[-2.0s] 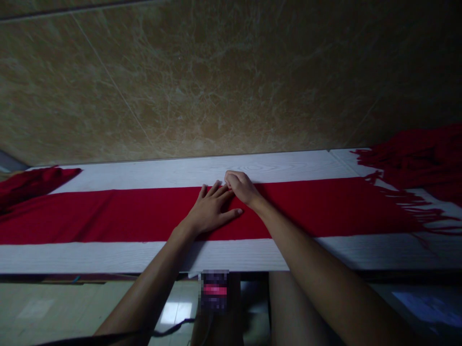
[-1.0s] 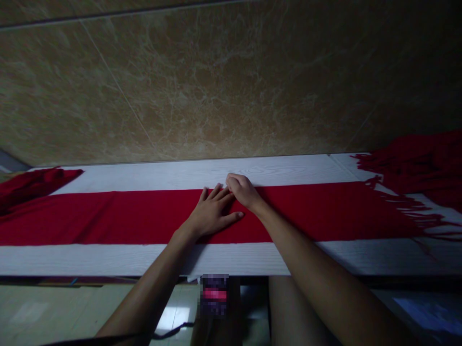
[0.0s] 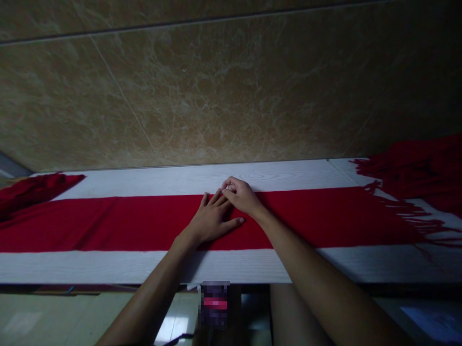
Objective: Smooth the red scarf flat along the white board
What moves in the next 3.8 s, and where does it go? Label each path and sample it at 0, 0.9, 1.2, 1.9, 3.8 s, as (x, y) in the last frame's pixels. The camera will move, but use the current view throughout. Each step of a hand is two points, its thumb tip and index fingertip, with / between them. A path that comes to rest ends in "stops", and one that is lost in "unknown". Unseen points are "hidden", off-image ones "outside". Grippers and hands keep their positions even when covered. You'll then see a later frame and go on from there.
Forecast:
long red fringed scarf: (175, 220) (167, 223) (164, 222) (169, 224) (182, 220)
left hand: (243, 221)/(239, 198) (246, 223)/(241, 198) (243, 221)/(240, 195) (138, 198)/(140, 191) (138, 211)/(147, 202)
right hand: (224, 192)/(223, 191) (222, 192)/(223, 191) (221, 191)/(223, 190) (222, 192)/(225, 194) (324, 204)/(320, 188)

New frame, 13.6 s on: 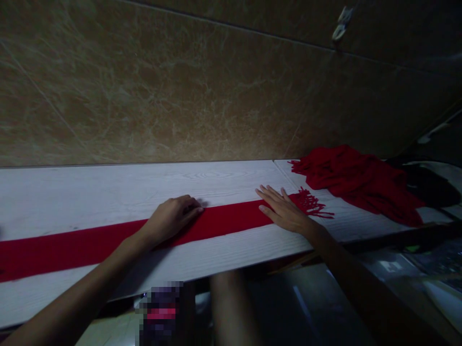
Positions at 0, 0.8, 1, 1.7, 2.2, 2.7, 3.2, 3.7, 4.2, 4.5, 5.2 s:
long red fringed scarf: (115, 240) (117, 241) (126, 237) (133, 237) (147, 234) (155, 230) (158, 228) (159, 229) (161, 230) (162, 232) (171, 230)
left hand: (203, 208)/(199, 213) (226, 228)/(232, 208) (226, 231)/(230, 207) (231, 226)/(233, 206) (259, 224)/(264, 211) (257, 202)/(253, 199) (262, 197)/(258, 202) (261, 201)/(255, 202) (262, 209)/(260, 196) (266, 226)/(266, 205) (263, 217)/(261, 219)
right hand: (260, 208)/(254, 193) (243, 220)/(234, 201) (242, 219)/(235, 200) (268, 195)/(263, 182) (288, 202)/(279, 199) (278, 201)/(274, 197) (280, 199)/(279, 197) (277, 196)/(277, 200) (279, 195)/(277, 191) (284, 214)/(276, 198) (289, 215)/(276, 201)

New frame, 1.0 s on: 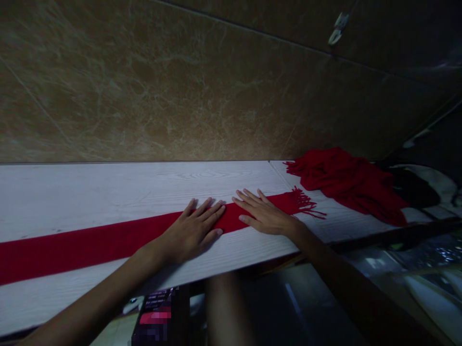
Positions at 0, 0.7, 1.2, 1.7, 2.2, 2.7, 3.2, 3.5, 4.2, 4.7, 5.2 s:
long red fringed scarf: (112, 241) (120, 241) (136, 237) (145, 233) (148, 231) (150, 232) (152, 233) (152, 235) (162, 232) (166, 232) (174, 230)
left hand: (220, 232)/(224, 208) (225, 228)/(227, 207) (253, 225)/(258, 212) (251, 203)/(247, 200) (256, 198)/(252, 203) (255, 202)/(249, 202) (256, 210)/(254, 197) (259, 227)/(260, 206) (257, 219)/(255, 220) (258, 222)/(258, 223) (288, 229)/(292, 203)
right hand: (236, 220)/(229, 201) (262, 196)/(257, 182) (281, 203)/(273, 200) (272, 202)/(267, 197) (274, 200)/(272, 198) (270, 197)/(271, 201) (273, 196)/(271, 192) (277, 215)/(270, 199) (282, 216)/(269, 202) (297, 213)/(280, 195) (304, 212)/(291, 205)

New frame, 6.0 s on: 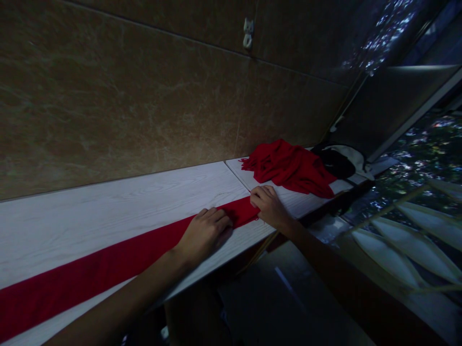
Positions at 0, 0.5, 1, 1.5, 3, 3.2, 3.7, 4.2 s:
long red fringed scarf: (112, 265) (112, 266) (115, 264) (110, 266) (107, 268) (101, 272) (96, 276) (108, 270)
left hand: (229, 229)/(229, 228) (230, 230)/(230, 230) (230, 230)/(230, 231) (230, 233)/(230, 233) (220, 224)/(222, 207) (220, 241)/(223, 215) (219, 236)/(223, 223) (217, 234)/(217, 234)
right hand: (262, 204)/(250, 205) (266, 206)/(255, 209) (281, 210)/(265, 204) (228, 206)/(221, 192) (233, 203)/(227, 196) (234, 219)/(224, 205) (238, 220)/(230, 209) (221, 253)/(216, 244)

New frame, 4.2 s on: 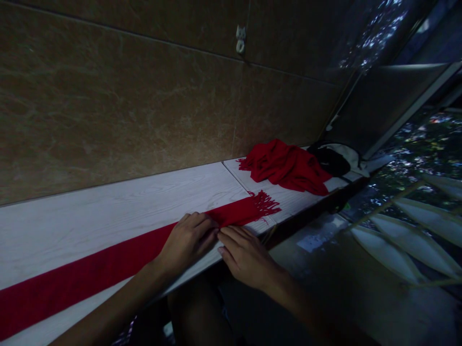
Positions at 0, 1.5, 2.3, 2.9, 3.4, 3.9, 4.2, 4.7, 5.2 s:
long red fringed scarf: (112, 265) (124, 260) (140, 255) (138, 256) (131, 257) (74, 281) (31, 299) outside outside
left hand: (214, 231)/(214, 232) (216, 236)/(226, 226) (235, 229)/(238, 225) (235, 227)/(239, 227) (235, 228)/(232, 207) (207, 222)/(206, 201) (196, 241)/(196, 216) (70, 269)/(86, 241) (49, 284)/(67, 253)

